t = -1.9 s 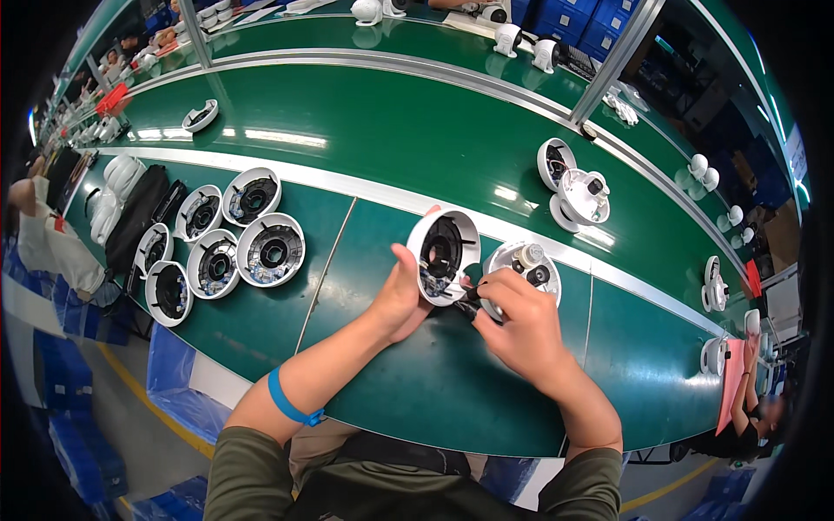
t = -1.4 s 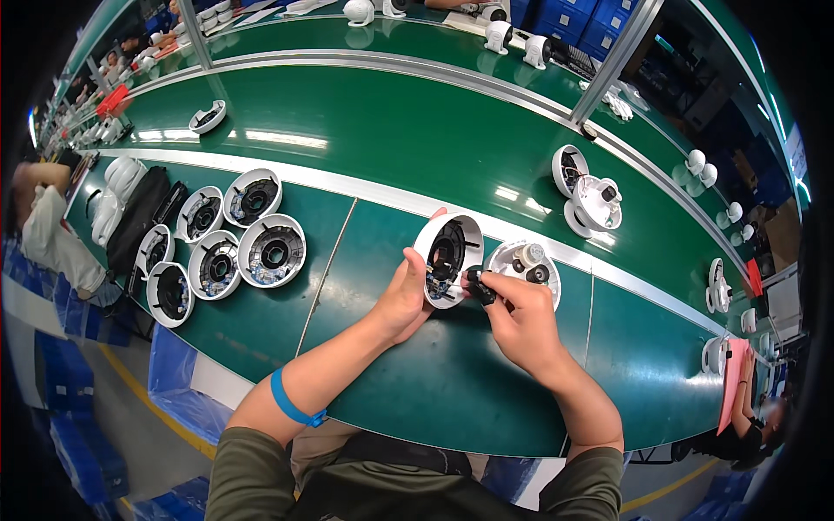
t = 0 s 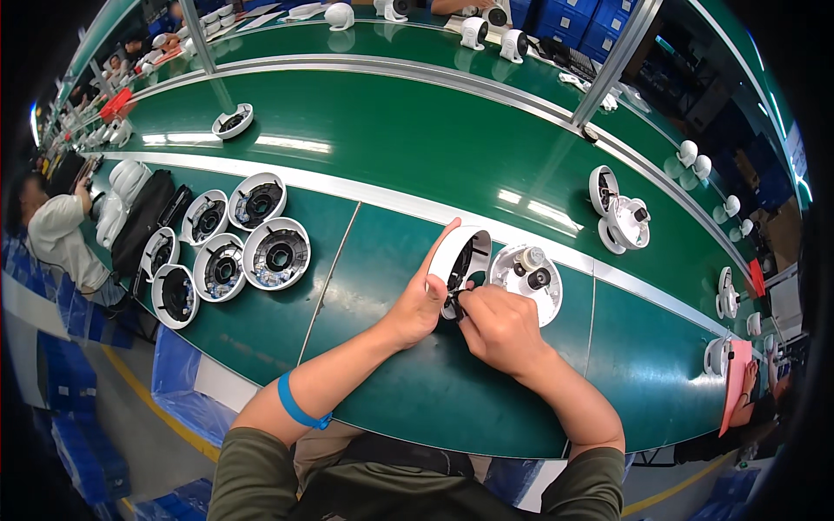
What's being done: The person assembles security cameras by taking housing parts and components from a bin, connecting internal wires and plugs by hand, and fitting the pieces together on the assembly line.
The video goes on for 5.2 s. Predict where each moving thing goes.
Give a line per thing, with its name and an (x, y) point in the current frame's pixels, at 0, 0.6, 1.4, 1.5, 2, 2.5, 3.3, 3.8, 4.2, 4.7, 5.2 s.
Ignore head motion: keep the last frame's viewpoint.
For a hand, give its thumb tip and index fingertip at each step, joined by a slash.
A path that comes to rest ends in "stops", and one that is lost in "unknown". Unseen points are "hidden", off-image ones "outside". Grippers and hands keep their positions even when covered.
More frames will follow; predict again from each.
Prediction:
white round camera cover with black interior: (460, 267) (446, 256) (449, 279) (435, 278) (444, 268) (435, 266) (468, 110) (623, 165) stops
white camera body with base and wires: (528, 281) (528, 281) (528, 281) (528, 281) (528, 281) (528, 281) (484, 154) (636, 204) stops
small black hand tool: (457, 306) (432, 330) (419, 374) (397, 351) (395, 360) (392, 371) (482, 94) hidden hidden hidden (585, 513)
left hand: (428, 280)/(457, 223) (378, 232)/(415, 210) (388, 314)/(412, 240) (370, 280)/(402, 228) (410, 292)/(417, 220) (382, 303)/(390, 222) (310, 373)/(311, 308) (255, 278)/(270, 266) (344, 243)/(343, 238) (454, 234)/(447, 229) (438, 169)/(432, 164)
right hand: (468, 314)/(467, 303) (444, 332)/(434, 306) (416, 382)/(413, 364) (408, 363)/(403, 346) (417, 349)/(417, 339) (422, 392)/(422, 381) (482, 95)/(475, 86) (676, 411)/(686, 393) unknown

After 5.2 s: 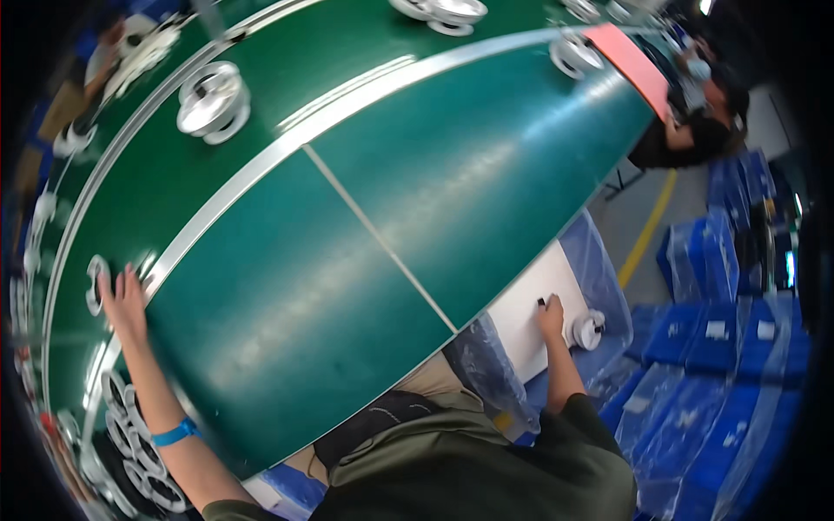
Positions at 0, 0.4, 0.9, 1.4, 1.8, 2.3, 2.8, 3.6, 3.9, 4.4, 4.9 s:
white round camera cover with black interior: (98, 284) (87, 293) (88, 342) (110, 446) (107, 464) (90, 402) (84, 397) (83, 395) (85, 394) stops
white camera body with base and wires: (588, 330) (584, 324) (542, 356) (416, 426) (187, 479) (105, 382) (107, 355) (98, 346) stops
small black hand tool: (541, 303) hidden hidden hidden (169, 509) (80, 392) (89, 379) (103, 390) (106, 390) (104, 390) (104, 383)
left hand: (100, 280)/(105, 269) (91, 285)/(92, 277) (94, 356)/(87, 354) (98, 449)/(77, 429) (87, 465)/(90, 447) (75, 412)/(79, 383) (69, 405)/(70, 377) (71, 404)/(68, 367) (73, 403)/(70, 365) (75, 400)/(70, 362) (88, 402)/(75, 357)
right hand: (537, 302)/(546, 295) (600, 315)/(603, 313) (564, 342)/(569, 338) (607, 399)/(606, 381) (178, 513)/(157, 498) (88, 400)/(72, 381) (91, 380)/(89, 381) (106, 391)/(100, 386) (110, 391)/(103, 387) (109, 392)/(104, 390) (113, 373)/(111, 373)

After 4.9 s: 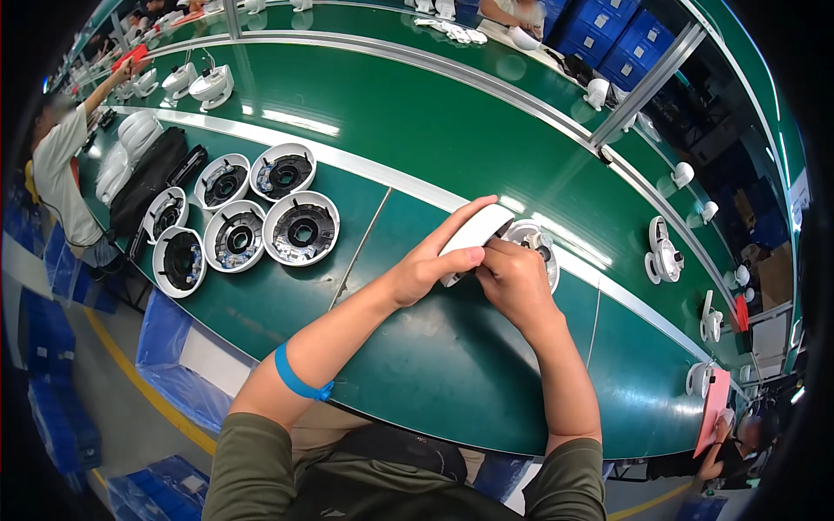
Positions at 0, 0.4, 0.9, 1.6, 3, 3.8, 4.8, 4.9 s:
white round camera cover with black interior: (473, 240) (451, 226) (455, 234) (460, 234) (448, 226) (455, 238) (449, 233) (442, 223)
small black hand tool: (471, 259) (475, 257) (474, 261) (462, 264) (477, 243) (466, 260) (474, 237) (475, 234)
left hand: (479, 254)/(491, 199) (438, 198)/(469, 196) (453, 211)/(470, 189) (460, 225)/(472, 182) (431, 189)/(464, 183) (465, 216)/(472, 188) (463, 216)/(468, 187) (433, 189)/(442, 173)
right hand: (480, 268)/(479, 264) (487, 270)/(476, 256) (487, 262)/(479, 250) (467, 270)/(477, 264) (484, 254)/(480, 237) (472, 266)/(477, 259) (479, 260)/(479, 256) (495, 242)/(496, 230)

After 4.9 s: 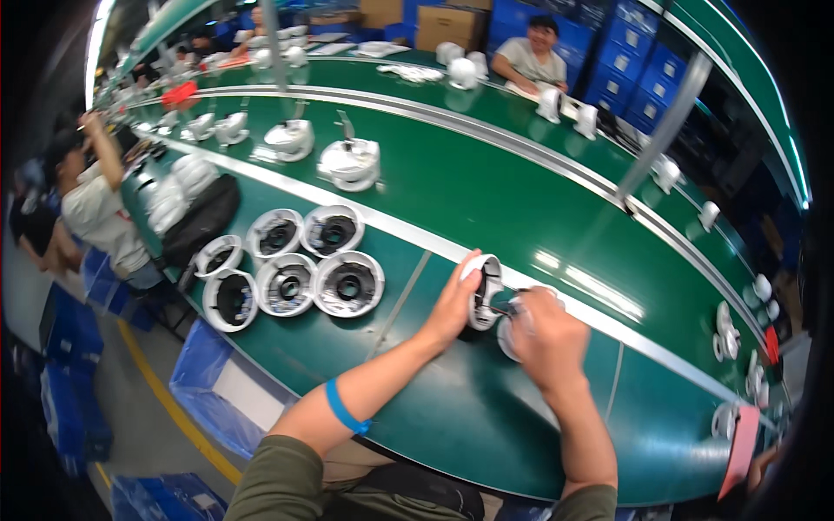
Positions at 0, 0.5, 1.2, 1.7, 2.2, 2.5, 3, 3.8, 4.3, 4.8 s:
white round camera cover with black interior: (482, 290) (513, 227) (627, 252) stops
white camera body with base and wires: (521, 326) (516, 286) (628, 288) stops
small black hand tool: (508, 309) (539, 275) (573, 487) (637, 506) outside outside (408, 498) (292, 445) (288, 396) (283, 361)
left hand: (475, 269)/(483, 252) (418, 319)/(400, 274) outside outside outside outside/(144, 517) unknown
right hand: (524, 315)/(525, 306) (544, 284)/(531, 262) (578, 491)/(595, 461) (635, 512)/(653, 488) outside outside (415, 504)/(405, 484) (296, 446)/(279, 421) (290, 398)/(279, 375) (287, 365)/(277, 342)

